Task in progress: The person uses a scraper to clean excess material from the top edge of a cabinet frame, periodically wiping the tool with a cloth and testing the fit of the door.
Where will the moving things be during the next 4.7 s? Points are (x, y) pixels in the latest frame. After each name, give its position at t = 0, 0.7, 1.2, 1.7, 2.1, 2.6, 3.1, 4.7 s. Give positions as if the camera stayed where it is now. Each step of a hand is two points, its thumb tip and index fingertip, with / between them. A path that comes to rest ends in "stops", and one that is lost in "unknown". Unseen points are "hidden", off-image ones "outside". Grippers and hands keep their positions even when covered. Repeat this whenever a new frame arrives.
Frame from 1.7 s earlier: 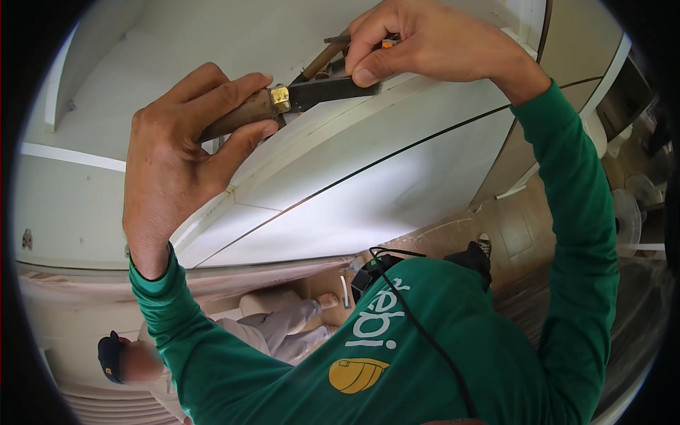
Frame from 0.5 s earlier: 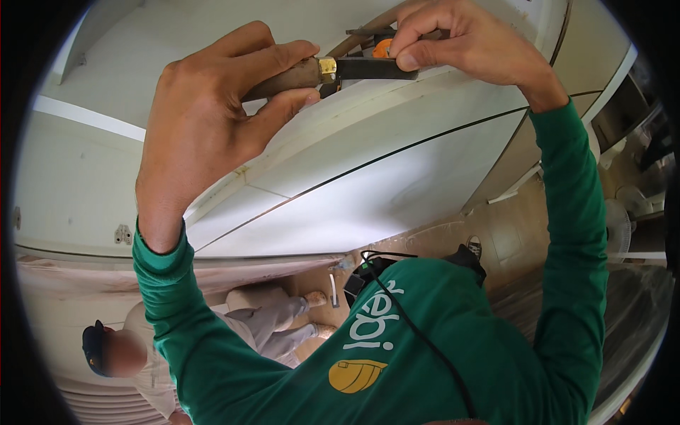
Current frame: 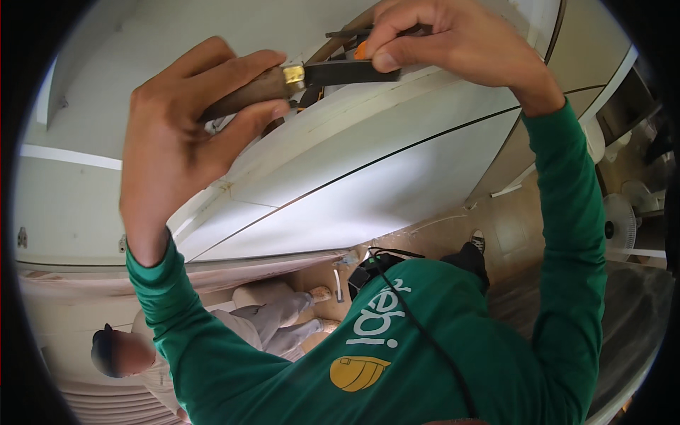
wooden-handled scraper with dark blade: (302, 76) (295, 84) (297, 80) (293, 90) (299, 84) (293, 89) (289, 93) (308, 69)
left hand: (262, 112)/(271, 57) (259, 120)/(271, 61) (255, 115)/(268, 54) (251, 126)/(268, 63) (260, 119)/(276, 58) (252, 126)/(266, 63) (251, 128)/(263, 67) (259, 110)/(262, 51)
right hand: (377, 67)/(370, 68) (376, 69)/(368, 70) (375, 68)/(368, 69) (376, 68)/(368, 68) (374, 70)/(367, 71) (370, 69)/(365, 73) (364, 74)/(364, 74) (376, 55)/(377, 53)

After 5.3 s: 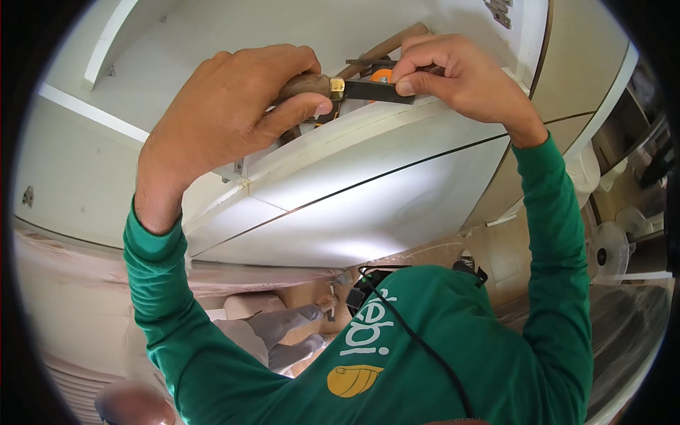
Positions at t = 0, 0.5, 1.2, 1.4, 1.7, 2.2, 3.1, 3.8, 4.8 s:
wooden-handled scraper with dark blade: (342, 89) (345, 88) (350, 89) (339, 85) (348, 83) (350, 82) (355, 77) (360, 72) (355, 85)
left hand: (326, 106)/(306, 80) (330, 102)/(324, 71) (337, 102)/(338, 70) (318, 100)/(318, 65) (331, 97)/(327, 65) (335, 96)/(333, 63) (342, 92)/(337, 60) (353, 88)/(340, 55) (348, 102)/(337, 66)
right hand: (401, 87)/(404, 87) (398, 96)/(402, 88) (408, 97)/(417, 90) (398, 95)/(404, 90) (398, 91)/(409, 89) (402, 88)/(411, 87) (406, 89)/(417, 87) stops

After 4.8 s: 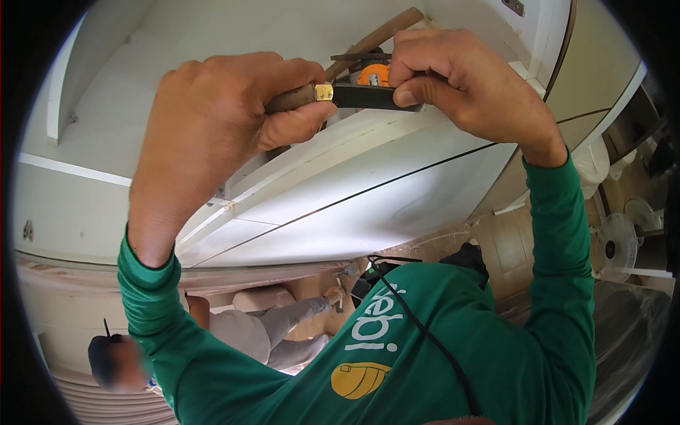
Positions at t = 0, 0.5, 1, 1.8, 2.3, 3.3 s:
wooden-handled scraper with dark blade: (331, 95) (345, 99) (361, 65) (345, 77) (350, 75) (350, 64)
left hand: (323, 118)/(309, 74) (335, 118)/(314, 88) (349, 83)/(270, 88) (346, 95)/(315, 58) (334, 92)/(320, 58) (363, 85)/(295, 73)
right hand: (396, 95)/(409, 89) (408, 93)/(421, 90) (414, 73)/(428, 77) (405, 89)/(420, 83) (411, 89)/(427, 82) (408, 82)/(421, 78)

